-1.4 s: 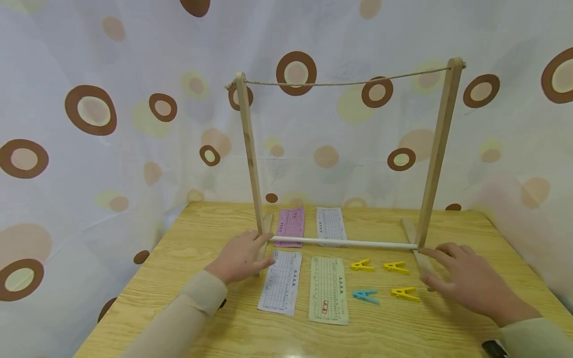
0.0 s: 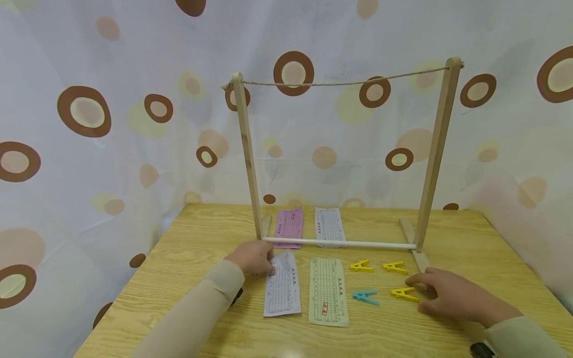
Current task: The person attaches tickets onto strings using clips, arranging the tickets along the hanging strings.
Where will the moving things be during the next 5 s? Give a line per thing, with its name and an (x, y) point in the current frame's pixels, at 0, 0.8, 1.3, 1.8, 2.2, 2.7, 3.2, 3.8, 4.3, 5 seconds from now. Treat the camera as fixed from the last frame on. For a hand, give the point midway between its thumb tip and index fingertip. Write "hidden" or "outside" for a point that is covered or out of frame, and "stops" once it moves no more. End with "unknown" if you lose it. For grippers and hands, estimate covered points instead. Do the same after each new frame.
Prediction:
white paper ticket: (282, 284) (277, 291) (283, 294) (284, 295) (285, 294) (270, 291) (274, 284) (278, 280) (284, 277) (290, 276)
yellow clothespin: (404, 293) (403, 293) (404, 292) (405, 294) (405, 292) (409, 288) (412, 285) (411, 278) (410, 269) (412, 261)
left hand: (279, 264) (278, 266) (278, 265) (280, 266) (279, 261) (279, 256) (282, 251) (285, 248) (287, 246) (293, 244)
right hand: (412, 292) (410, 290) (411, 289) (411, 288) (412, 288) (413, 283) (412, 278) (412, 272) (413, 265) (418, 256)

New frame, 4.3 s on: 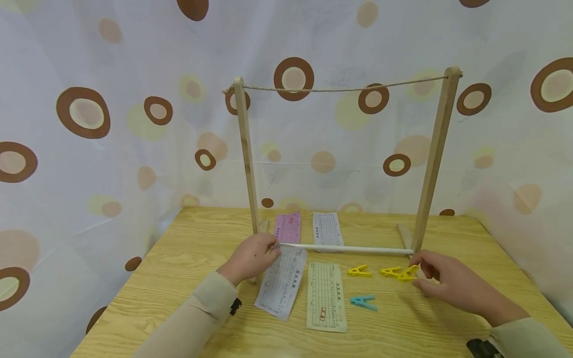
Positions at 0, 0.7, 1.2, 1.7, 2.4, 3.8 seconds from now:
white paper ticket: (282, 281) (289, 280) (298, 268) (303, 256) (315, 237) (379, 182)
yellow clothespin: (408, 273) (411, 266) (416, 251) (422, 225) (438, 182) (442, 84)
left hand: (286, 249) (291, 248) (298, 244) (300, 232) (312, 216) (371, 162)
right hand: (411, 269) (416, 261) (422, 246) (429, 220) (448, 175) (458, 81)

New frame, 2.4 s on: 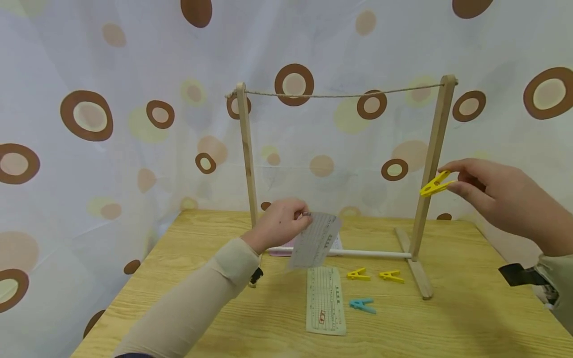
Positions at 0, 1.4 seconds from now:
white paper ticket: (315, 240) (378, 185)
yellow clothespin: (435, 185) (438, 90)
left hand: (312, 219) (371, 166)
right hand: (445, 179) (454, 88)

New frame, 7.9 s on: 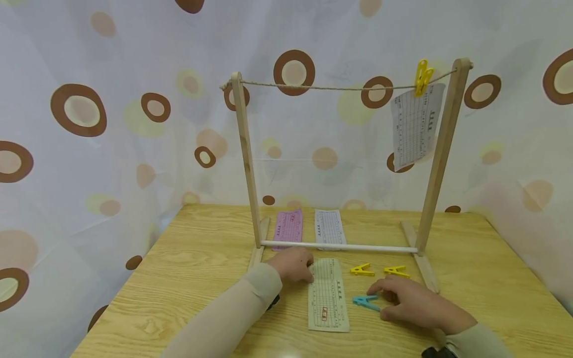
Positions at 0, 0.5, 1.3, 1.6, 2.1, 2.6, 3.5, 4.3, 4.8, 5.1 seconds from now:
pale green paper ticket: (328, 294) (326, 293) (330, 278) (332, 273) (335, 260) (340, 241) (342, 221) (355, 192) (358, 169) (356, 157)
blue clothespin: (365, 301) (365, 301) (364, 299) (364, 299) (372, 294) (380, 274) (393, 212) (386, 144) (380, 108) (380, 89)
left hand: (315, 272) (314, 267) (317, 252) (320, 248) (321, 239) (328, 227) (331, 204) (342, 172) (343, 150) (342, 140)
right hand: (374, 299) (375, 297) (373, 296) (373, 294) (380, 287) (384, 268) (400, 209) (397, 144) (394, 103) (392, 84)

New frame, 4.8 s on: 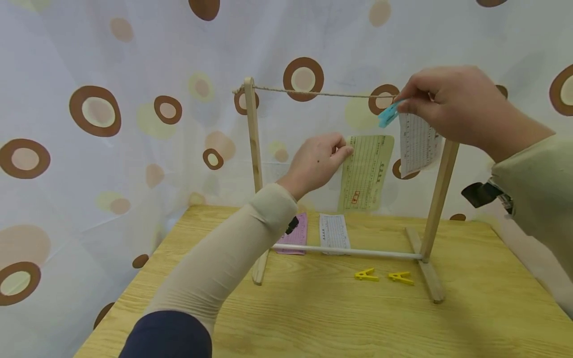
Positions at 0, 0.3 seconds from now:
pale green paper ticket: (366, 173) (364, 162)
blue clothespin: (389, 114) (389, 97)
right hand: (402, 110) (401, 92)

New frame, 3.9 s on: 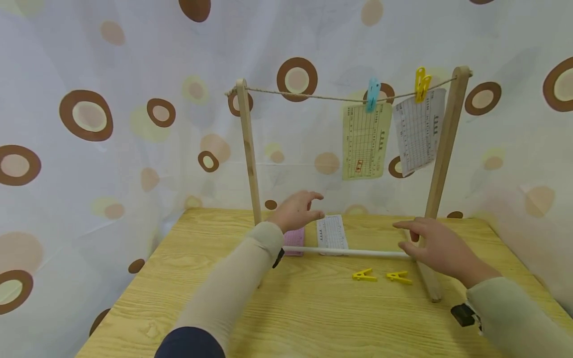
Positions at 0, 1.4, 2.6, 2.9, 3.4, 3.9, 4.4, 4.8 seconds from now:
white paper ticket: (332, 235) (333, 241) (327, 272) (326, 280) (326, 304) (327, 313) (327, 314) (317, 310)
left hand: (329, 205) (331, 237) (327, 260) (326, 270) (322, 297) (322, 279) (320, 286) (318, 281)
right hand: (396, 234) (394, 277) (405, 276) (405, 276) (406, 279) (402, 271) (399, 267) (397, 266)

